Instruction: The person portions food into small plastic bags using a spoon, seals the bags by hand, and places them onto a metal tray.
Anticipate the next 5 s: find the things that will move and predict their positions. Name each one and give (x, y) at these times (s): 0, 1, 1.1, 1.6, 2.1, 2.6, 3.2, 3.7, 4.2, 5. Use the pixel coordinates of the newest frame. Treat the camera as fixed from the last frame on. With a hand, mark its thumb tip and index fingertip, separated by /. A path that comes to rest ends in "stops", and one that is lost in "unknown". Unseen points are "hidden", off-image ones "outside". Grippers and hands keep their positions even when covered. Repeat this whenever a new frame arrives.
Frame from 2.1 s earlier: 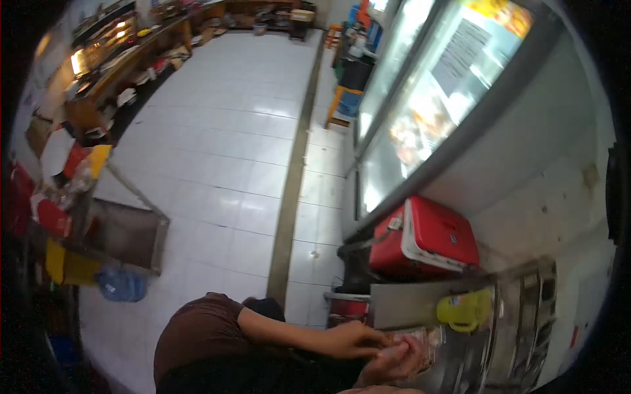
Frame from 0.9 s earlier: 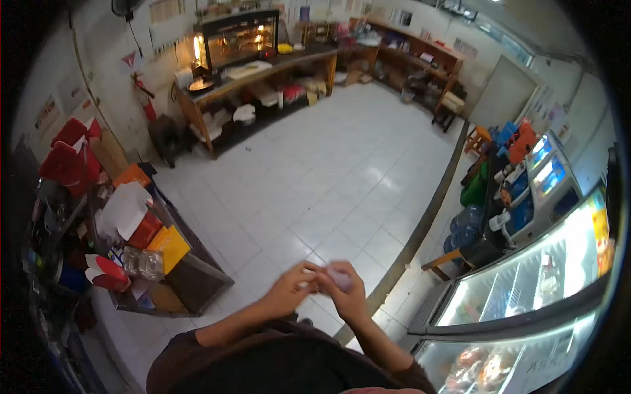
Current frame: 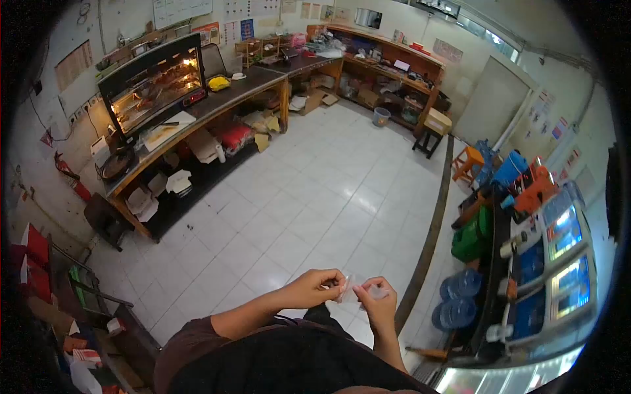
small clear zip bag: (346, 288) (366, 85) (372, 83) (365, 64) (365, 57) (372, 52) (358, 44) (349, 41) (342, 37) (342, 38)
bundle of empty zip bags: (376, 292) (375, 87) (381, 85) (369, 65) (369, 59) (376, 55) (361, 44) (363, 49) hidden hidden
clear takeaway bag with receipt: hidden hidden hidden (361, 54) (361, 54) (361, 54) (361, 54) (361, 54) (357, 45) (367, 26)
left hand: (342, 289)/(342, 289) (367, 85)/(366, 86) (374, 82)/(372, 82) (366, 64)/(365, 64) (367, 56)/(366, 57) (374, 50)/(373, 51) (355, 43)/(355, 44) (349, 40)/(348, 41) (341, 36)/(340, 37) (341, 37)/(341, 38)
right hand: (355, 285)/(364, 283) (369, 83)/(369, 86) (375, 82)/(374, 84) (367, 63)/(367, 65) (367, 58)/(367, 60) (373, 54)/(373, 55) (360, 44)/(358, 43) (361, 48)/(361, 49) (360, 43)/(359, 42) (368, 24)/(368, 25)

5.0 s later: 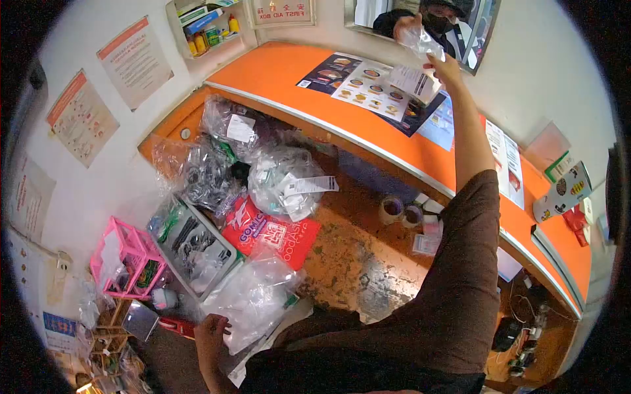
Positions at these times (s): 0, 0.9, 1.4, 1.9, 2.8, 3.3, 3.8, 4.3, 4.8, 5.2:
small clear zip bag: (233, 327) outside hidden hidden hidden hidden hidden hidden hidden hidden
left hand: (224, 319)/(226, 324) outside unknown
right hand: (426, 53)/(427, 55) outside unknown

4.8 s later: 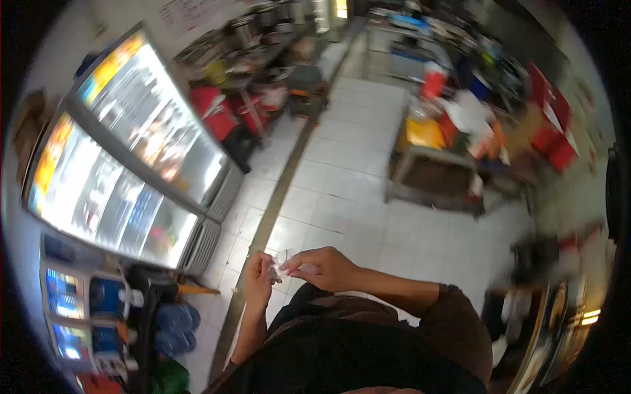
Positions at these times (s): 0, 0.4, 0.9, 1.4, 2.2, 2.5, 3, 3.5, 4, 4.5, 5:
small clear zip bag: (278, 268) (275, 128) (305, 68) (252, 56) (234, 74) (233, 72) (231, 71) (249, 48) stops
bundle of empty zip bags: (309, 268) (296, 134) (316, 71) (278, 48) hidden hidden hidden hidden (245, 41) (252, 36) (254, 41)
gray plastic stool: (308, 89) (308, 89) (308, 89) (308, 89) (315, 98) (325, 103) hidden hidden hidden hidden hidden
left hand: (267, 255)/(272, 262) (278, 130)/(269, 109) (308, 68)/(307, 62) (257, 55)/(252, 55) (229, 71)/(231, 77) (231, 71)/(231, 75) (228, 71)/(227, 74) (249, 46)/(246, 51) stops
right hand: (294, 275)/(291, 271) (291, 135)/(290, 133) (317, 71)/(311, 68) (274, 49)/(274, 51) (302, 64)/(304, 61) (303, 68)/(308, 70) (293, 72)/(296, 72) (281, 46)/(283, 48) (245, 43)/(244, 45) (250, 38)/(248, 39) (252, 43)/(253, 44)

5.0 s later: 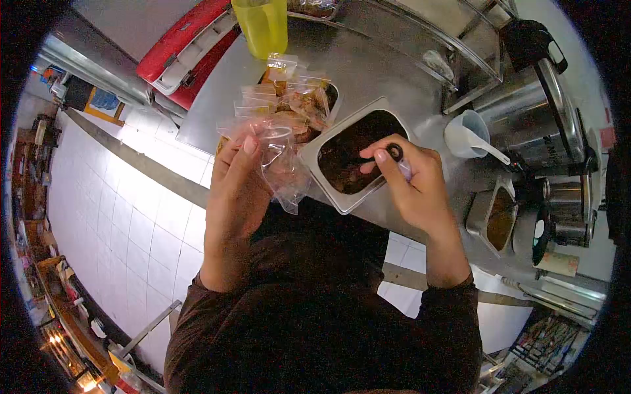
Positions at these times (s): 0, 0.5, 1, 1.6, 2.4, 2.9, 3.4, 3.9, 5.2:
small clear zip bag: (283, 169) (290, 163) (290, 160) (293, 164) (294, 165) (293, 172) (290, 177) (309, 152) (380, 157)
bundle of empty zip bags: (403, 169) (395, 176) (443, 154) (409, 164) (429, 190) (432, 211) (427, 228) (469, 196) (602, 242)
black long-handled spoon: (370, 161) (360, 162) (381, 152) (371, 155) (374, 170) (389, 174) (384, 193) (430, 147) (494, 156)
left hand: (235, 135)/(266, 118) (245, 132)/(270, 115) (244, 133)/(269, 115) (245, 134)/(269, 116) (248, 140)/(271, 119) (247, 141)/(271, 118) (250, 149)/(272, 122) (329, 156)/(309, 101) (387, 170)/(362, 92)
right hand: (374, 154)/(368, 157) (371, 162)/(367, 160) (421, 135)/(403, 140) (386, 151)/(383, 150) (422, 161)/(403, 166) (444, 181)/(428, 179) (434, 207)/(417, 204) (493, 166)/(478, 161) (604, 194)/(575, 156)

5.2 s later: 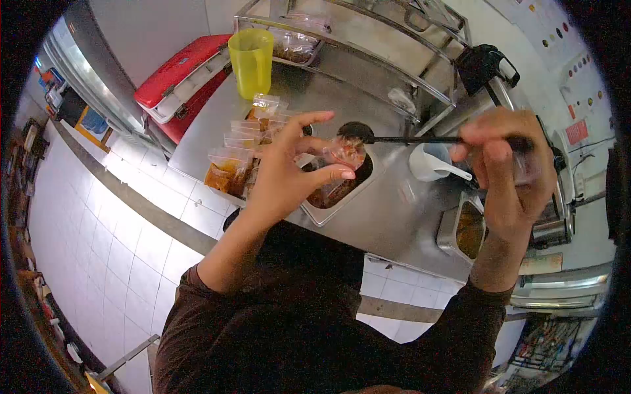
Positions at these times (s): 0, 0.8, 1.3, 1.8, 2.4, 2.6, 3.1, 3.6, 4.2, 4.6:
small clear zip bag: (340, 158) (323, 151) (358, 142) (348, 157) (333, 197) (317, 200) (287, 135) (273, 126) hidden hidden
small clear zip bag: hidden hidden hidden hidden hidden hidden hidden hidden (321, 184) (333, 208)
bundle of empty zip bags: (521, 165) (490, 169) (394, 176) (390, 179) (364, 211) (360, 217) (397, 214) (368, 223) (373, 212) (373, 217)
black long-handled spoon: (414, 140) (433, 139) (362, 140) stops
left hand: (350, 177)/(330, 120) (333, 160)/(312, 112) (355, 162)/(341, 125) (323, 152)/(319, 145) (325, 201)/(320, 192) (306, 200)/(300, 192) (277, 122)/(273, 111) (348, 236)/(353, 218) (330, 192)/(325, 169) (344, 207)/(341, 191)
right hand: (495, 127)/(475, 121) (509, 141)/(494, 139) (358, 159)/(376, 149) (367, 156)/(362, 155) (330, 204)/(338, 201) (326, 215)/(334, 203) (376, 201)/(376, 196) (366, 219)/(356, 194) (343, 200)/(353, 193) (346, 203)/(354, 193)

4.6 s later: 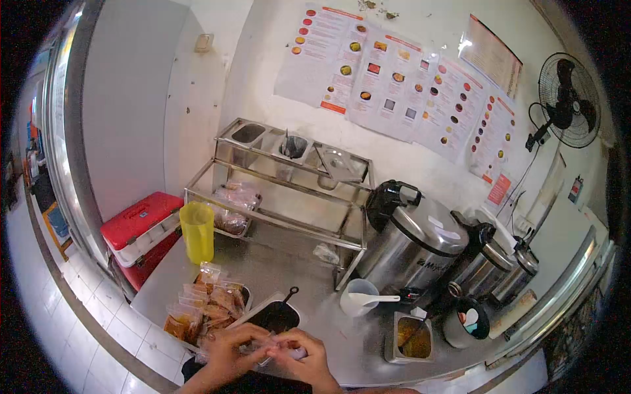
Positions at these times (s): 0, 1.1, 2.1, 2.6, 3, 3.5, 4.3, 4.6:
small clear zip bag: (264, 350) (270, 342) (256, 330) (264, 340) (260, 350) (233, 350) (225, 340) (207, 345)
bundle of empty zip bags: (296, 353) (317, 340) (291, 353) (289, 353) (287, 352) (266, 371) (308, 298) (294, 315)
black long-handled spoon: (284, 302) (284, 302) (284, 302) (284, 302) (284, 302) (284, 302) (284, 302) (274, 315)
left hand: (272, 349)/(267, 339) (254, 353)/(258, 344) (264, 349)/(259, 344) (261, 348)/(260, 344) (252, 350)/(249, 345) (233, 336)/(226, 333) (236, 356)/(228, 332) (206, 347)/(212, 326)
right hand: (273, 346)/(278, 339) (295, 330)/(302, 330) (270, 346)/(271, 341) (269, 345)/(267, 340) (275, 343)/(269, 337) (251, 366)/(243, 357) (291, 294)/(301, 286) (271, 309)/(276, 306)

